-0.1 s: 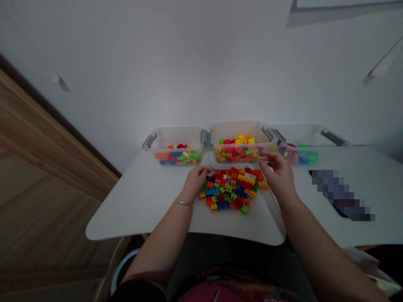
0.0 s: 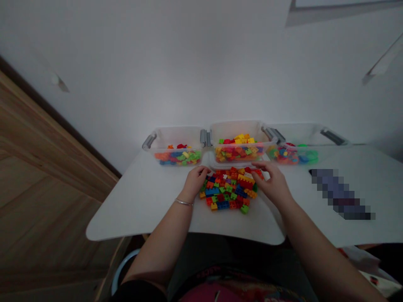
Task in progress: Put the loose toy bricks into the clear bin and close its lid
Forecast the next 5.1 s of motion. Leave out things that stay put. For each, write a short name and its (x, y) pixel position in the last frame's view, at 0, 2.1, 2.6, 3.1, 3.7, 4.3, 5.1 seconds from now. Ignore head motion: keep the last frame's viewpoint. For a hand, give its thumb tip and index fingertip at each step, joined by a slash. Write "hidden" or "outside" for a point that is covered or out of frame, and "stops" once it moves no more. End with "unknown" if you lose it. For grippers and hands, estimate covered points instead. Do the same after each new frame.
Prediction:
red brick: (256, 172) (261, 127) (256, 136) (256, 140) stops
long yellow brick: (246, 180) (246, 180) (246, 180) (246, 180) (247, 178) (252, 175) (244, 128)
right hand: (253, 172)/(253, 166) (257, 131)/(255, 129) (255, 133)/(255, 132) (250, 173)/(247, 170) (247, 182)/(248, 175) (254, 179)/(251, 173) (245, 134)/(245, 129)

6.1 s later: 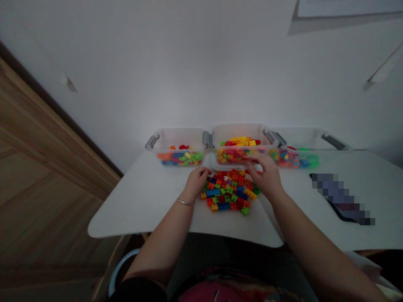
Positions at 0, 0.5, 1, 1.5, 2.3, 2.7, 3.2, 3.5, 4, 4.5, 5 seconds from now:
white brick: (249, 178) (251, 177) (250, 176) (264, 138) (251, 138) hidden hidden hidden hidden hidden hidden
red brick: (249, 172) (249, 172) (249, 172) (249, 172) (249, 172) (249, 172) (250, 172) (251, 173) (252, 173) (257, 171) (274, 133)
right hand: (248, 162)/(244, 159) (251, 182)/(250, 174) (252, 181)/(251, 175) (264, 144)/(264, 138) (255, 138)/(255, 139) (255, 164)/(252, 158) (247, 177)/(245, 168) (251, 177)/(248, 170) (250, 176)/(249, 171) (255, 173)/(256, 169) (271, 139)/(274, 128)

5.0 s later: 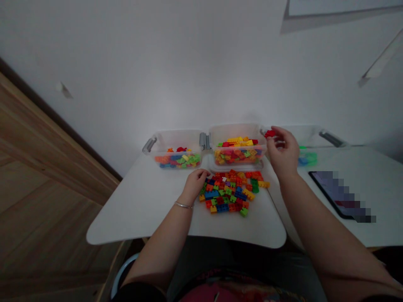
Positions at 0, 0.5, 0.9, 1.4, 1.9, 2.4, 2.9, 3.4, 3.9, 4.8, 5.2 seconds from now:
red brick: (270, 134) (251, 135) hidden hidden hidden hidden hidden hidden hidden hidden hidden
small yellow brick: hidden hidden hidden hidden hidden (252, 176) (261, 131) hidden hidden hidden hidden
right hand: (267, 140)/(270, 129) (250, 135)/(255, 129) (257, 139)/(259, 129) (248, 180)/(244, 170) (243, 181)/(241, 173) (248, 175)/(249, 175) (261, 135)/(260, 135) (249, 139)/(251, 138) (254, 159)/(252, 153) (234, 181)/(232, 177) (236, 181)/(233, 175)

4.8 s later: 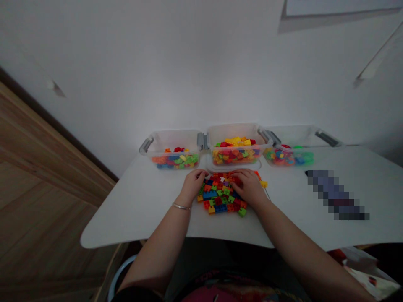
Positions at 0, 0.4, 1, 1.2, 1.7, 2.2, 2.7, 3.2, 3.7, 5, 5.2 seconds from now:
orange brick: (236, 180) (238, 178) (266, 125) (253, 126) (247, 137) hidden hidden hidden hidden hidden hidden
medium yellow brick: (263, 184) (263, 184) (263, 184) (263, 184) (263, 184) (263, 184) (263, 184) (262, 184) (269, 167) (245, 141) (245, 141)
right hand: (232, 182)/(230, 177) (234, 181)/(231, 176) (262, 129)/(265, 126) (249, 129)/(251, 127) (246, 136)/(247, 132) (254, 134)/(253, 128) (260, 177)/(259, 172) (263, 187)/(261, 180) (271, 171)/(274, 166) (244, 134)/(247, 135) (254, 133)/(253, 132)

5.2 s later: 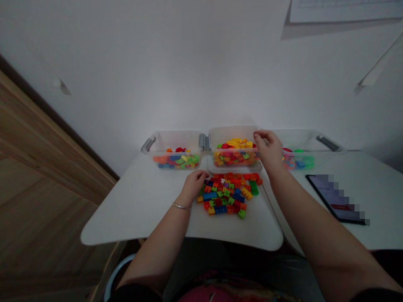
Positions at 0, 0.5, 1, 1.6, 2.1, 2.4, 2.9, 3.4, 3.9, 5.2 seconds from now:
small orange brick: (259, 180) (259, 180) (260, 181) (263, 180) (276, 145) (260, 131) (249, 139) hidden hidden hidden
right hand: (256, 135)/(255, 135) (262, 177)/(261, 172) (260, 184)/(259, 178) (260, 181)/(262, 175) (272, 149)/(279, 143) (258, 136)/(262, 131) (248, 140)/(251, 138) (253, 142)/(255, 133) (263, 176)/(268, 167) (255, 183)/(253, 177)

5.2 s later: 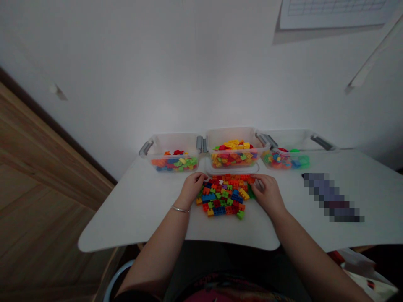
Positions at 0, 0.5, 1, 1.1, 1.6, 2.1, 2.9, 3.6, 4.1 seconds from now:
orange brick: (251, 180) (257, 176) (262, 139) (256, 135) (241, 142) hidden hidden hidden hidden
dark green brick: (251, 190) (251, 190) (251, 190) (251, 190) (251, 190) (251, 190) (253, 187) (252, 188) (273, 161)
right hand: (252, 184)/(250, 178) (256, 179)/(258, 173) (259, 144)/(263, 138) (254, 138)/(257, 134) (241, 144)/(243, 142) (253, 155)/(252, 151) (250, 189)/(251, 182) (249, 191)/(254, 187) (269, 167)/(273, 161)

